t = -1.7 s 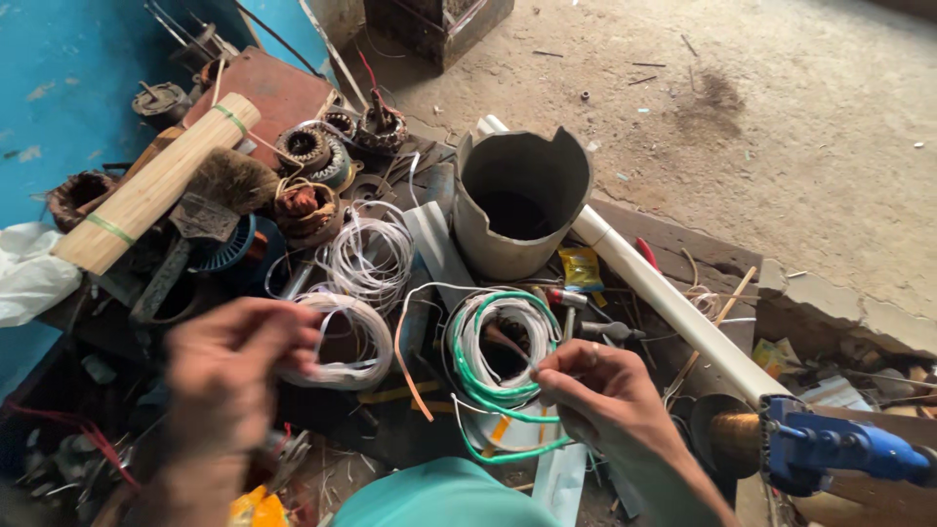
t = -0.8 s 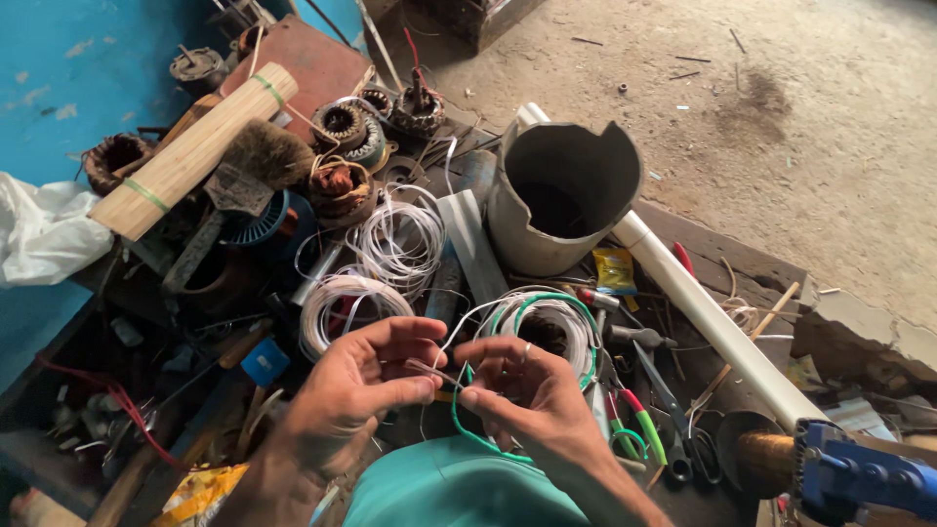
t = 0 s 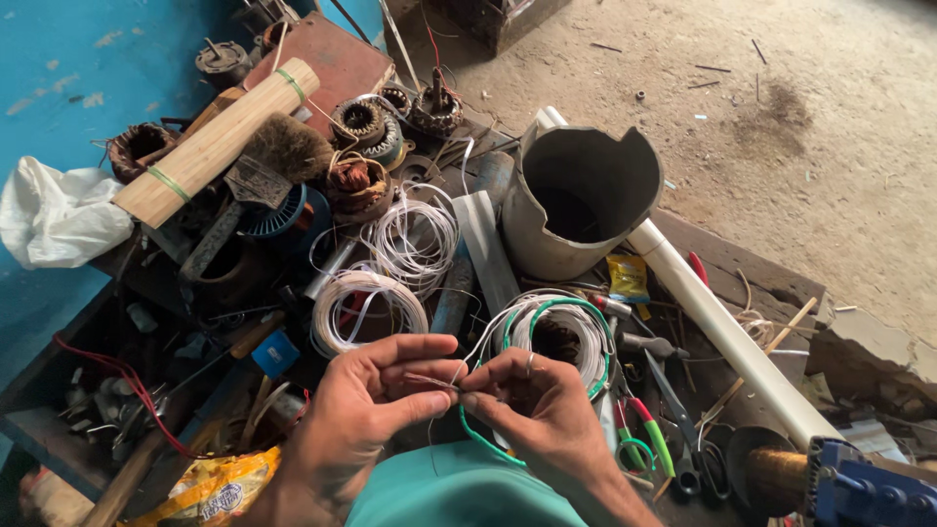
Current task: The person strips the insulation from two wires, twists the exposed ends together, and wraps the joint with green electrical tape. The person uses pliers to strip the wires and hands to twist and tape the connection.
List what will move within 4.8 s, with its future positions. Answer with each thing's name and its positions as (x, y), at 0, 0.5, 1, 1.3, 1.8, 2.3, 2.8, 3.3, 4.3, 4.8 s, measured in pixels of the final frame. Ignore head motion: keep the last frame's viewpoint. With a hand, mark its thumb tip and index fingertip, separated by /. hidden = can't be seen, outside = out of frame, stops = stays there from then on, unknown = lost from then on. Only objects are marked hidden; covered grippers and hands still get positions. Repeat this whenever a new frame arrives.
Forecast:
white wire with twisted copper end: (466, 369) (477, 375) (468, 384) (472, 382) (480, 378) (487, 377) (495, 383) (495, 374) (487, 380) (486, 383)
left hand: (443, 400)/(450, 348) (454, 392)/(458, 359) (458, 396)/(448, 365) (458, 392)/(458, 361) (464, 382)/(462, 351) (457, 376)/(453, 357) (471, 409)/(481, 386) (460, 403)/(463, 406) (425, 391)/(406, 357) (452, 384)/(464, 389)
right hand: (473, 402)/(471, 391) (469, 399)/(468, 373) (475, 401)/(470, 383) (480, 400)/(478, 383) (492, 397)/(483, 375) (483, 396)/(487, 384) (496, 396)/(499, 380) stops

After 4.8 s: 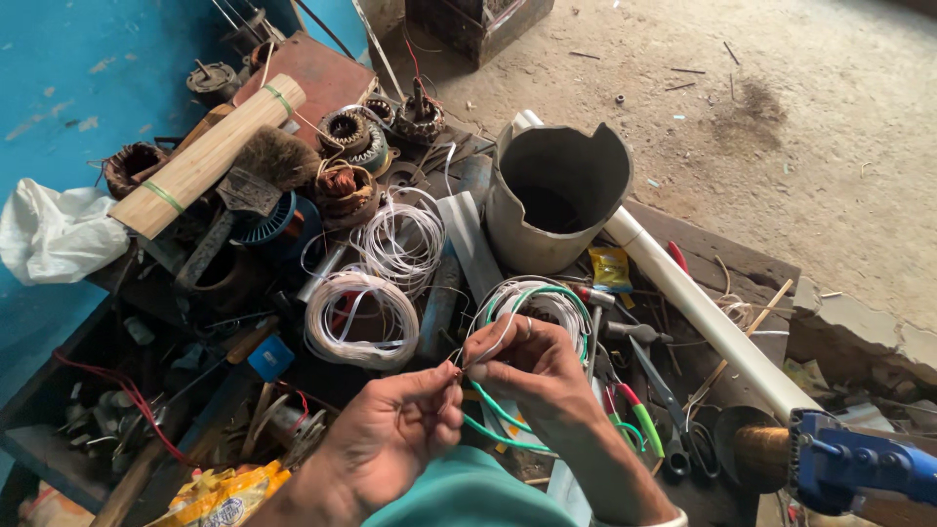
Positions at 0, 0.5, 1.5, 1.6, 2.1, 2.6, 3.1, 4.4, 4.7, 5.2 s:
white wire with twisted copper end: (471, 362) (474, 359) (475, 368) (475, 370) (463, 375) (471, 375) (478, 378) (471, 382) stops
left hand: (439, 365)/(452, 370) (445, 374)/(438, 352) (429, 380)/(424, 366) (433, 396)/(424, 366) (435, 382)/(441, 409) (443, 409)/(432, 374) (435, 385)/(433, 371) (443, 402)/(452, 397) (445, 407)/(435, 383) (423, 407)/(411, 383)
right hand: (480, 367)/(486, 352) (482, 370)/(488, 355) (484, 379)/(492, 364) (485, 378)/(492, 366) (473, 386)/(474, 380) (486, 378)/(489, 375) (484, 381)/(488, 375) stops

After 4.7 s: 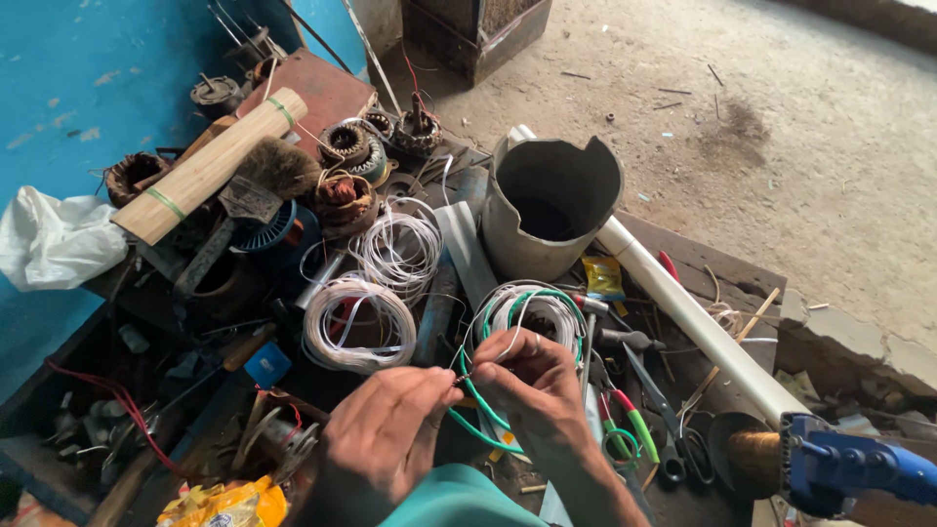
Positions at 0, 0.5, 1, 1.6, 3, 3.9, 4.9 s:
white wire with twisted copper end: (471, 372) (470, 371) (471, 373) (473, 372) (478, 374) (532, 368) (559, 374)
pliers with red and green handles: (613, 403) (613, 403) (613, 403) (613, 403) (613, 403) (613, 403) (780, 367)
left hand: (449, 396)/(440, 372) (428, 396)/(416, 373) (421, 385)/(421, 377) (428, 388)/(447, 408) (425, 372)/(445, 387) (518, 360)/(560, 370) (559, 379)/(557, 396)
right hand: (483, 373)/(487, 368) (481, 374)/(488, 367) (482, 374)/(487, 369) (479, 373)/(488, 366) (494, 373)/(484, 372) (684, 369)/(675, 366) (821, 381)/(806, 359)

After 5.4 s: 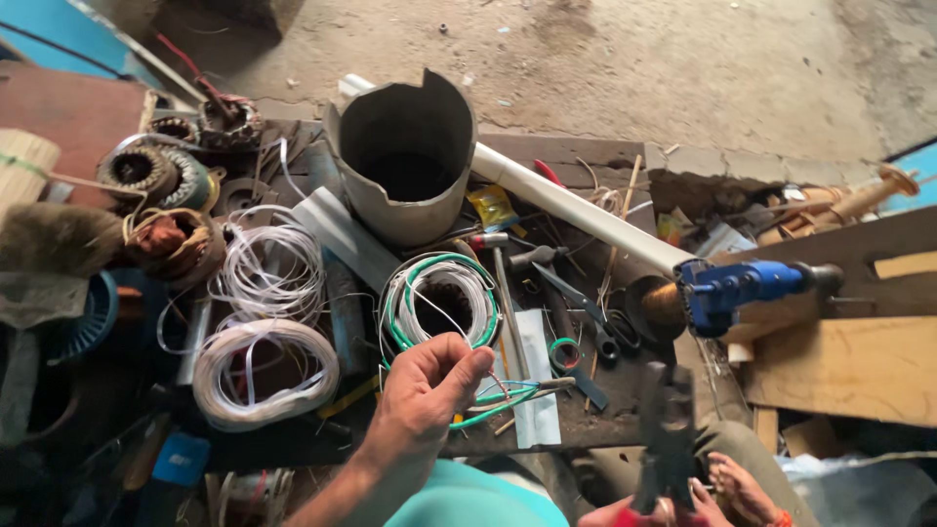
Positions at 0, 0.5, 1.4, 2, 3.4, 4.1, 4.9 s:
white wire with twisted copper end: (474, 351) (483, 355) (496, 361) (498, 364) (495, 372) (484, 373) (486, 377)
pliers with red and green handles: hidden hidden (583, 403) (582, 446) (586, 456) (578, 435) (574, 397)
left hand: (488, 355)/(476, 383) (499, 362)/(490, 391) (505, 364)/(495, 391) (507, 367)/(509, 397) (508, 376)/(505, 400) (494, 378)/(488, 406) (496, 376)/(491, 399)

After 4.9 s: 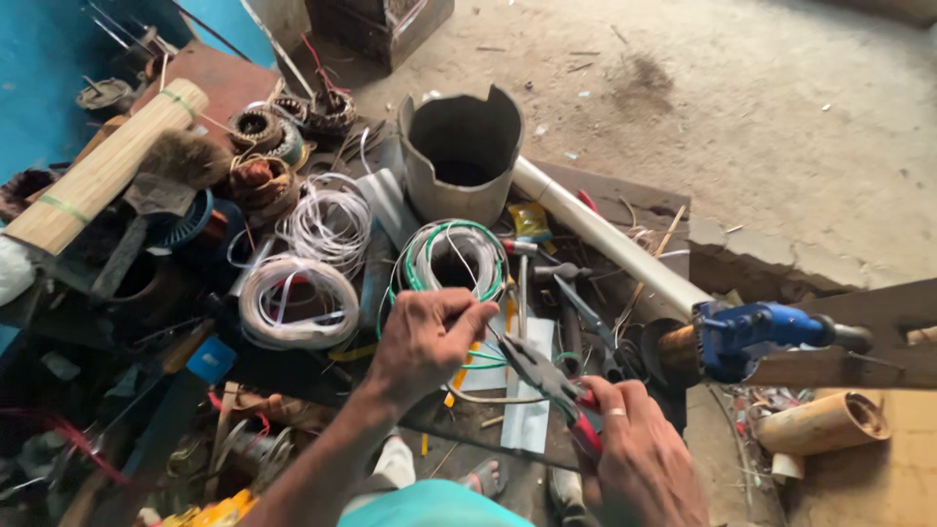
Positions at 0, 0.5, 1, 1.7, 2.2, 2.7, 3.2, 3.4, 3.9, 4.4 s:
white wire with twisted copper end: (480, 305) (486, 303) (487, 302) (484, 309) (479, 307) (455, 311) (496, 303) (514, 307) stops
pliers with red and green handles: (565, 394) (547, 416) (551, 416) (554, 429) (585, 400) (604, 380) (604, 418) (566, 419) (545, 369) (544, 367)
left hand: (488, 302)/(480, 328) (493, 304)/(489, 333) (494, 303)/(490, 334) (493, 313)/(459, 349) (488, 309)/(472, 346) (456, 322)/(487, 321) (512, 311)/(521, 327) (532, 308)/(536, 316) (536, 305)/(535, 310) (541, 302)/(534, 309)
right hand: (571, 462)/(568, 407) (604, 463)/(531, 469) (600, 462)/(515, 474) (582, 486)/(550, 466) (624, 453)/(609, 397) (597, 397)/(619, 388) (606, 451)/(588, 426) (564, 465)/(545, 419) (535, 414)/(523, 371) (528, 400)/(519, 375)

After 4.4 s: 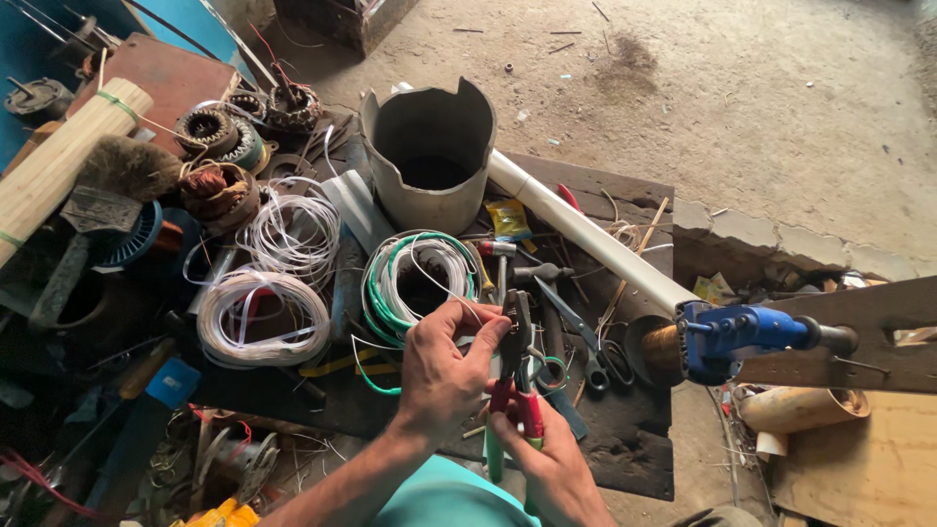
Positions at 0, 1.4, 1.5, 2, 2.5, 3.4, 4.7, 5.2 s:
white wire with twisted copper end: (477, 319) (485, 320) (477, 315) (470, 320) (467, 319) (480, 328) (409, 358) (425, 353)
pliers with red and green handles: (515, 381) (545, 393) (562, 401) (553, 446) (563, 434) (570, 448) (575, 374) (563, 386)
left hand: (504, 319)/(499, 326) (510, 330)/(501, 336) (501, 323)/(499, 331) (482, 333)/(483, 348) (482, 334)/(469, 349) (498, 344)/(485, 357) (409, 373)/(429, 355) (414, 377)/(416, 354)
right hand: (497, 418)/(490, 389) (551, 451)/(530, 406) (569, 461)/(540, 426) (612, 488)/(563, 475) (594, 483)/(576, 448) (623, 505)/(581, 478) (567, 372)/(583, 350) (420, 390)/(408, 367)

